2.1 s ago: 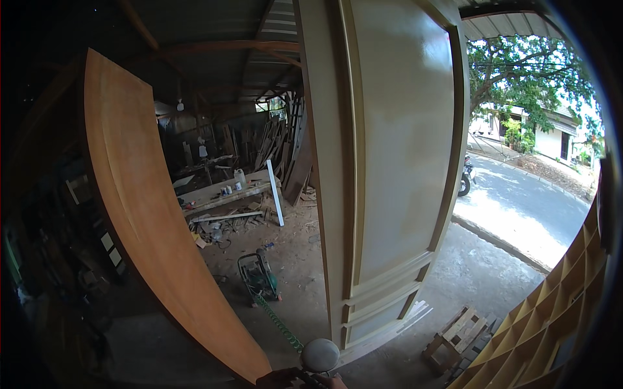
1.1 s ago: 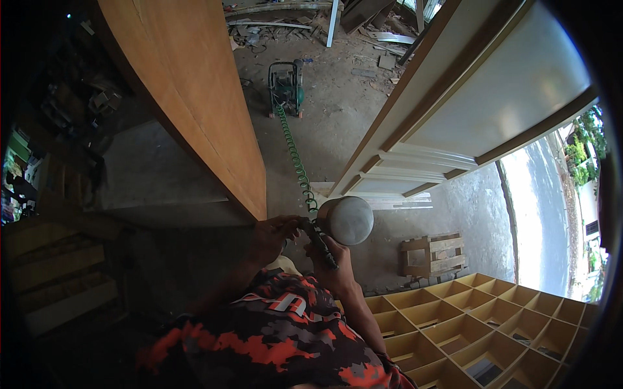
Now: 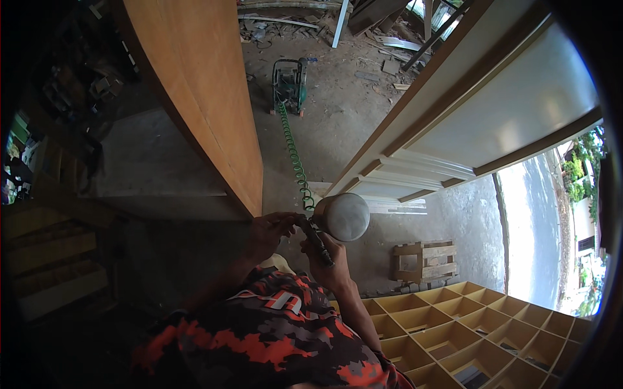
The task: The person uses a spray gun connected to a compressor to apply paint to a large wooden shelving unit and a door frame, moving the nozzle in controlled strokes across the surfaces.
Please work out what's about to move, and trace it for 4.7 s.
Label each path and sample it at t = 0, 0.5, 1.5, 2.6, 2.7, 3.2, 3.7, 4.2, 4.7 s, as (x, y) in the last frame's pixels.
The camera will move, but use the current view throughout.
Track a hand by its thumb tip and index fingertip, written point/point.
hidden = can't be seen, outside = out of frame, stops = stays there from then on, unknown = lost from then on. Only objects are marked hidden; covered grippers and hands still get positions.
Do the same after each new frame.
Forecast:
metal spray gun with paint cup: (331, 224) (389, 213) (392, 218) (460, 168) (437, 168) (418, 189) (397, 204) (392, 242) (400, 241)
green coiled air hose: (296, 161) (314, 183) (314, 186) (349, 173) (338, 171) (329, 185) (318, 188) (295, 173) (293, 175)
left hand: (291, 220)/(296, 217) (287, 221)/(289, 211) (282, 231)/(286, 228) (276, 231)/(279, 229) (276, 232)/(279, 231) (281, 235)/(285, 234) (291, 226)/(296, 221) (338, 245)/(350, 238) (341, 251)/(352, 246)
right hand: (308, 245)/(307, 243) (361, 223)/(359, 223) (366, 223)/(363, 222) (425, 166)/(422, 173) (408, 172)/(407, 177) (391, 192)/(391, 185) (373, 219)/(364, 220) (380, 275)/(358, 261) (394, 280)/(381, 252)

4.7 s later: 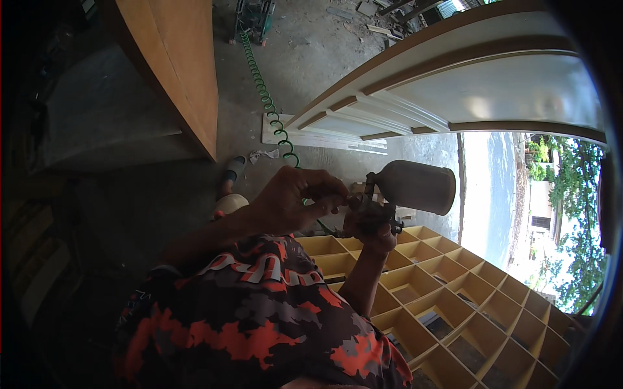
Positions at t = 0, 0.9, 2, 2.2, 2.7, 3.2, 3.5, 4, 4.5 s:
metal spray gun with paint cup: (391, 193) (317, 189) (311, 191) (310, 190) (310, 191) (312, 193) (308, 192) (325, 183) (379, 172)
green coiled air hose: (271, 109) (293, 102) (289, 97) (288, 95) (288, 93) (288, 93) (288, 93) (298, 99) (303, 134)
left hand: (332, 202)/(344, 196) (286, 178)/(291, 172) (265, 189)/(268, 185) (264, 191)/(267, 185) (264, 191)/(268, 184) (266, 190)/(270, 182) (270, 188)/(273, 182) (259, 175)/(260, 171) (246, 175)/(247, 173)
right hand: (383, 234)/(370, 202) (302, 226)/(297, 215) (294, 222)/(290, 206) (292, 221)/(288, 212) (293, 222)/(291, 208) (294, 223)/(292, 212) (294, 221)/(292, 209) (300, 207)/(301, 197) (350, 176)/(349, 171)

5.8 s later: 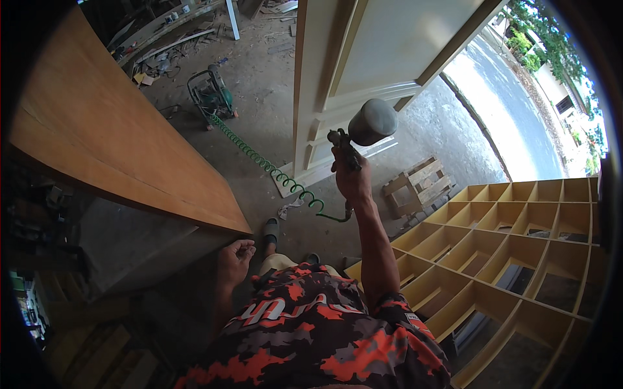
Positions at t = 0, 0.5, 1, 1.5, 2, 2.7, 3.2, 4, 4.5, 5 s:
metal spray gun with paint cup: (359, 133) (420, 56) hidden hidden hidden hidden hidden hidden hidden hidden
green coiled air hose: (275, 173) (296, 154) (318, 100) outside hidden outside hidden hidden hidden hidden
left hand: (252, 249)/(252, 244) (276, 230)/(272, 219) (292, 156)/(279, 114) (281, 103)/(261, 71) (263, 70)/(252, 50) (243, 121)/(245, 118) (238, 116)/(240, 111) (248, 122)/(250, 117) (251, 122)/(254, 117) (253, 122)/(255, 116)
right hand: (335, 150)/(336, 151) (384, 73)/(375, 78) unknown

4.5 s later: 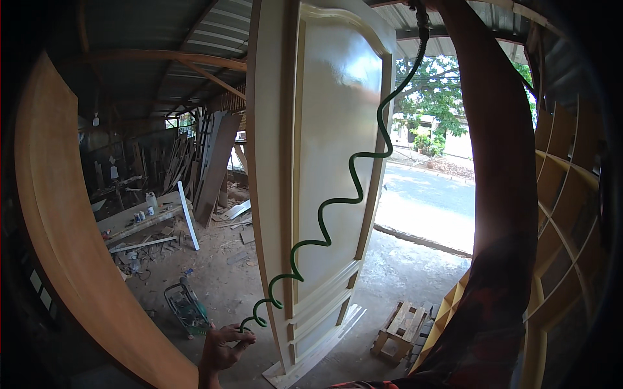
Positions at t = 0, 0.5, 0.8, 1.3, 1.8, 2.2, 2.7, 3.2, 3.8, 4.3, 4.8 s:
metal spray gun with paint cup: (419, 6) (407, 11) (410, 14) (425, 49) (405, 68) (398, 110) (373, 227) (350, 289) (348, 300) (374, 210) (389, 212)
green coiled air hose: (321, 219) (320, 206) (319, 204) (341, 273) (332, 293) (316, 333) (275, 379) outside (280, 386) (308, 350) (315, 330)
left hand: (251, 341)/(253, 338) (253, 341)/(254, 338) (252, 340)/(253, 336) (258, 363)/(260, 360) (267, 379)/(270, 376) outside/(255, 388) outside/(244, 387) outside outside/(259, 388) (268, 382)/(268, 373) (270, 377)/(269, 367)
right hand: outside outside outside (387, 6)/(384, 23) (385, 11)/(386, 25) (373, 121)/(380, 140) (350, 244)/(346, 255) (332, 304)/(333, 311) (334, 314)/(336, 320) (361, 224)/(363, 238) (384, 165)/(384, 184)

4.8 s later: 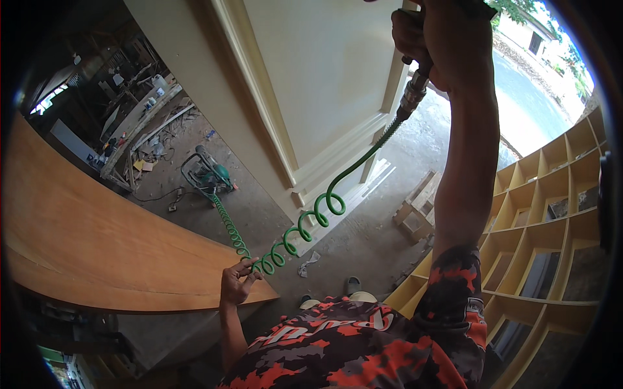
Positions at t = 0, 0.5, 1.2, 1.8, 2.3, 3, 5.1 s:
metal spray gun with paint cup: (424, 53) (397, 85) (369, 173) (383, 128) outside hidden (359, 180)
green coiled air hose: (275, 253) (287, 265) (286, 276) (291, 269) (300, 242) (317, 97) (266, 278)
left hand: (256, 274)/(257, 260) (260, 279)/(261, 265) (269, 284)/(271, 272) (275, 279)/(277, 266) (266, 267)/(267, 251) (252, 253)/(245, 229) (250, 283)/(251, 271)
right hand: outside (367, 114)/(369, 129) (354, 192)/(357, 198) (365, 152)/(369, 166) outside unknown

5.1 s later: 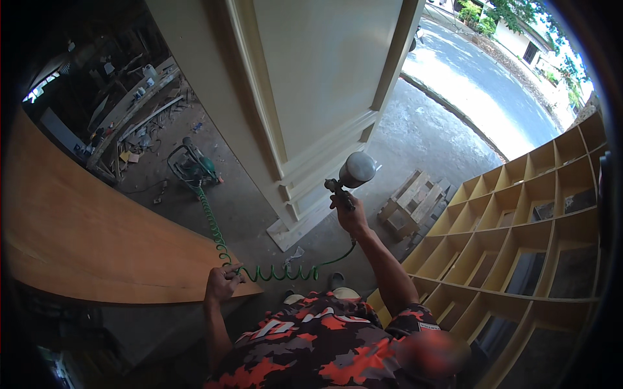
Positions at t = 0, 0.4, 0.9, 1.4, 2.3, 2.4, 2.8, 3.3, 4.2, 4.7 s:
metal spray gun with paint cup: (349, 177) (359, 196) (295, 264) (251, 284) (236, 283) (234, 283) (230, 284) (232, 280) (229, 279) (228, 278)
green coiled air hose: (255, 273) (256, 275) (223, 255) (187, 270) (184, 248) (181, 249) (180, 247) stops
left hand: (238, 278)/(238, 266) (244, 276)/(243, 269) (251, 268)/(247, 263) (225, 296)/(229, 292) (213, 293)/(220, 289) stops
right hand: (335, 197)/(333, 200) (341, 218)/(340, 217) (281, 293)/(279, 293) (245, 310)/(244, 310) (233, 306)/(231, 304) (232, 307)/(230, 301) (229, 307)/(224, 298) stops

